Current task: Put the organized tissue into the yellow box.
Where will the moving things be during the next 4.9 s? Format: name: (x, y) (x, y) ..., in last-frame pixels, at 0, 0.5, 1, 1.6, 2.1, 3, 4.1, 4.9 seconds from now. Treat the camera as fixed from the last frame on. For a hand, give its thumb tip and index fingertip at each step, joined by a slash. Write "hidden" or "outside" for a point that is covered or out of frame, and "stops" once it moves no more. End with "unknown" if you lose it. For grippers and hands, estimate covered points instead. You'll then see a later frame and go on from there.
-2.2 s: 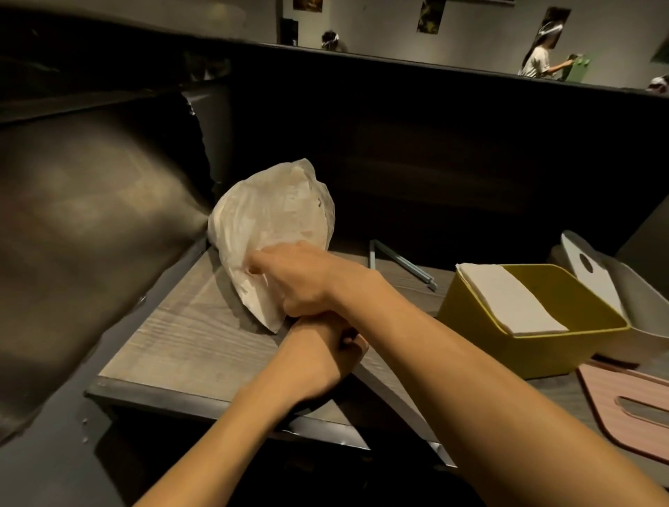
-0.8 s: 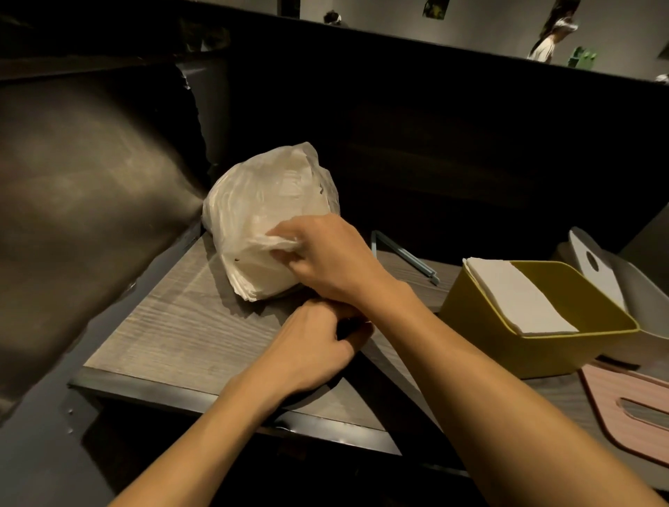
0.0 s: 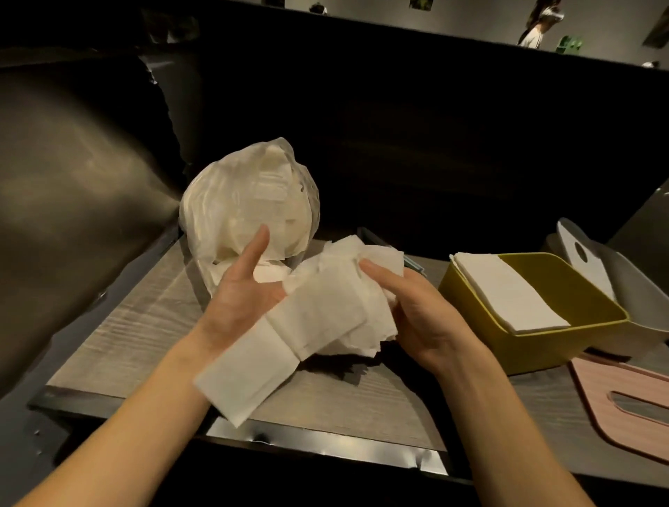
stack of white tissues: (329, 305) (331, 299) (330, 293) (320, 299) (311, 287) (338, 301) (333, 308) (347, 310)
left hand: (302, 248)/(316, 247) (327, 287)/(337, 274) (320, 276)/(330, 269) (321, 264)/(338, 262) (287, 244)/(307, 241) (338, 286)/(346, 272) (346, 305)/(353, 283) (353, 314)/(363, 295)
right hand: (361, 268)/(349, 264) (376, 253)/(367, 252) (395, 235)/(409, 211) (331, 268)/(383, 214) (332, 333)/(342, 261) (358, 275)/(395, 219) (367, 264)/(375, 239) (455, 235)/(447, 228)

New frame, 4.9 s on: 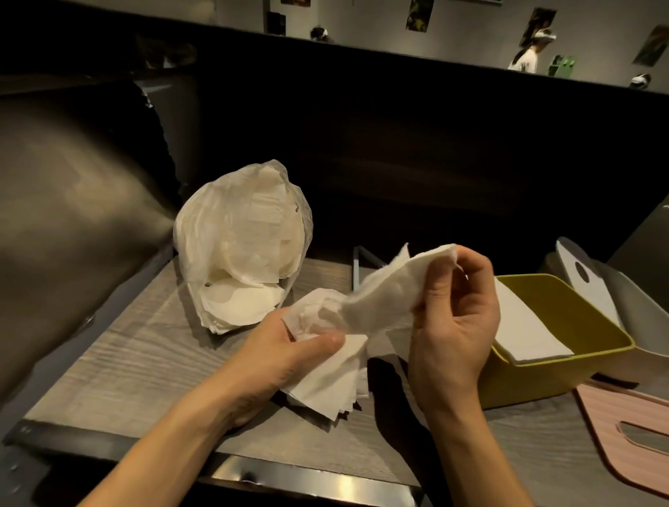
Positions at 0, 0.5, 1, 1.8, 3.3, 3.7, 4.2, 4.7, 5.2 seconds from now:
stack of white tissues: (337, 337) (312, 321) (308, 323) (331, 339) (299, 330) (330, 309) (327, 326) stops
left hand: (343, 340)/(354, 320) (322, 316)/(336, 292) (299, 299)/(325, 289) (338, 351)/(346, 316) (299, 307)/(320, 297) (313, 321)/(310, 289) (305, 345)/(291, 261) (308, 342)/(314, 295) (308, 337)/(296, 297)
right hand: (445, 260)/(437, 252) (327, 322)/(341, 279) (330, 350)/(323, 342) (368, 277)/(371, 250) (317, 337)/(338, 284) (355, 326)/(370, 278) (342, 348)/(367, 269) (349, 339)/(365, 272) (352, 328)/(361, 276)

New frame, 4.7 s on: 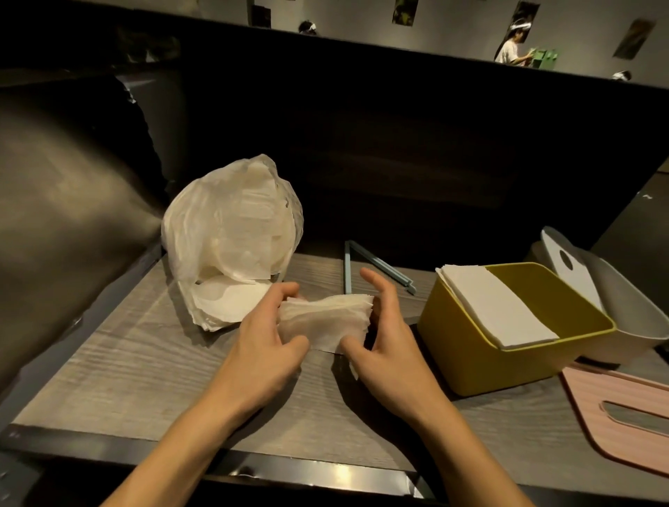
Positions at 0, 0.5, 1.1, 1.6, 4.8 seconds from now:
stack of white tissues: (326, 322) (324, 322) (380, 294) (488, 295) (482, 298)
left hand: (305, 337)/(309, 291) (304, 333)/(292, 293) (357, 261)/(369, 259) (478, 253)/(469, 227) unknown
right hand: (345, 333)/(359, 266) (349, 322)/(356, 270) (410, 293)/(414, 252) (541, 291)/(527, 286) (204, 323)/(199, 284)

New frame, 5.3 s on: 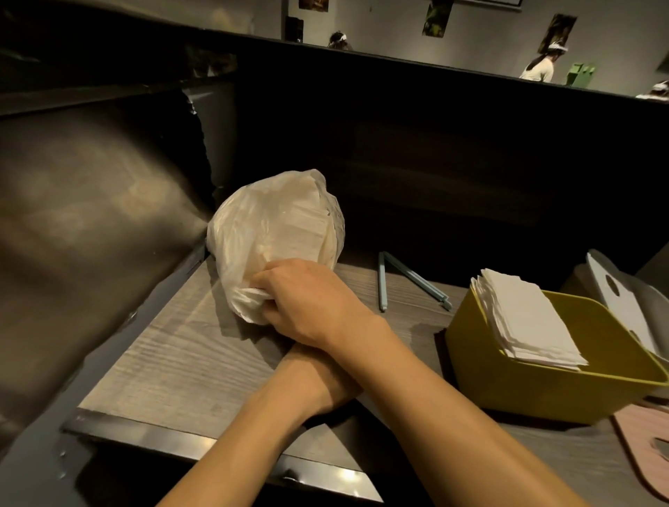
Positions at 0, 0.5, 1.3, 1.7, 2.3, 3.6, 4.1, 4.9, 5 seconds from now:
stack of white tissues: hidden (311, 260) (358, 316) (357, 332) (338, 347) (361, 313) (359, 329) (360, 341) (365, 336)
right hand: (265, 304)/(261, 301) (330, 258)/(326, 240) (400, 289)/(426, 251) (378, 300)/(398, 248) (312, 247)/(312, 207) (399, 266)/(417, 229) (375, 294)/(399, 247) (395, 286)/(385, 289) (425, 264)/(415, 264)

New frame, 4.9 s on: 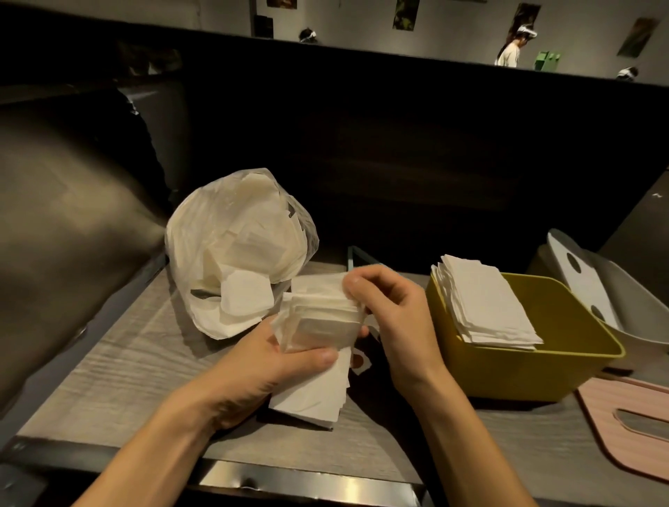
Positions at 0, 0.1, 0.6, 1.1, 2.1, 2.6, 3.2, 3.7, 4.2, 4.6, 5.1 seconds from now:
stack of white tissues: (318, 340) (321, 334) (311, 327) (312, 317) (332, 324) (338, 335) (334, 320) (332, 320) (324, 328) (322, 349) (514, 276)
left hand: (339, 358)/(353, 315) (341, 355)/(351, 317) (284, 268)/(340, 283) (305, 292)/(331, 292) (327, 342)/(280, 256) (322, 368)/(305, 267) (320, 354)/(279, 256) (302, 347)/(282, 261) (299, 345)/(283, 289) (306, 321)/(305, 298) (488, 230)/(497, 223)
right hand: (351, 280)/(341, 283) (379, 255)/(368, 256) (330, 279)/(328, 285) (317, 346)/(359, 273) (347, 347)/(382, 264) (338, 358)/(378, 260) (342, 342)/(390, 251) (344, 335)/(388, 250) (346, 338)/(367, 271) (346, 348)/(358, 308) (565, 286)/(588, 246)

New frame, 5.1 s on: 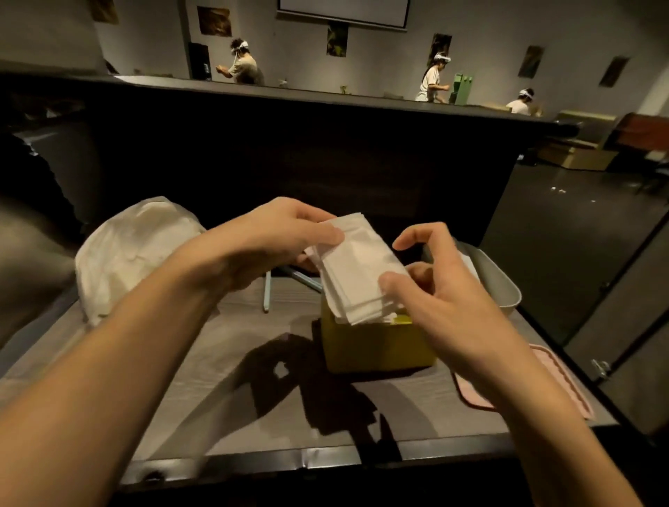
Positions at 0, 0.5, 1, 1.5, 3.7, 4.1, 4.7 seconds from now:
stack of white tissues: (358, 268) (405, 288) (404, 303) (401, 310) hidden hidden hidden
translucent plastic bag of tissues: (136, 256) (136, 256) (136, 256) (136, 256) (150, 265) (147, 260) (139, 256)
left hand: (341, 235)/(352, 228) (389, 254)/(394, 222) (390, 282)/(395, 282) (402, 277)/(396, 278) unknown
right hand: (381, 270)/(391, 240) (421, 289)/(419, 278) (410, 310)/(410, 299) (433, 298)/(428, 301) (128, 350)/(160, 303) (150, 303)/(160, 308) (147, 280)/(167, 308)

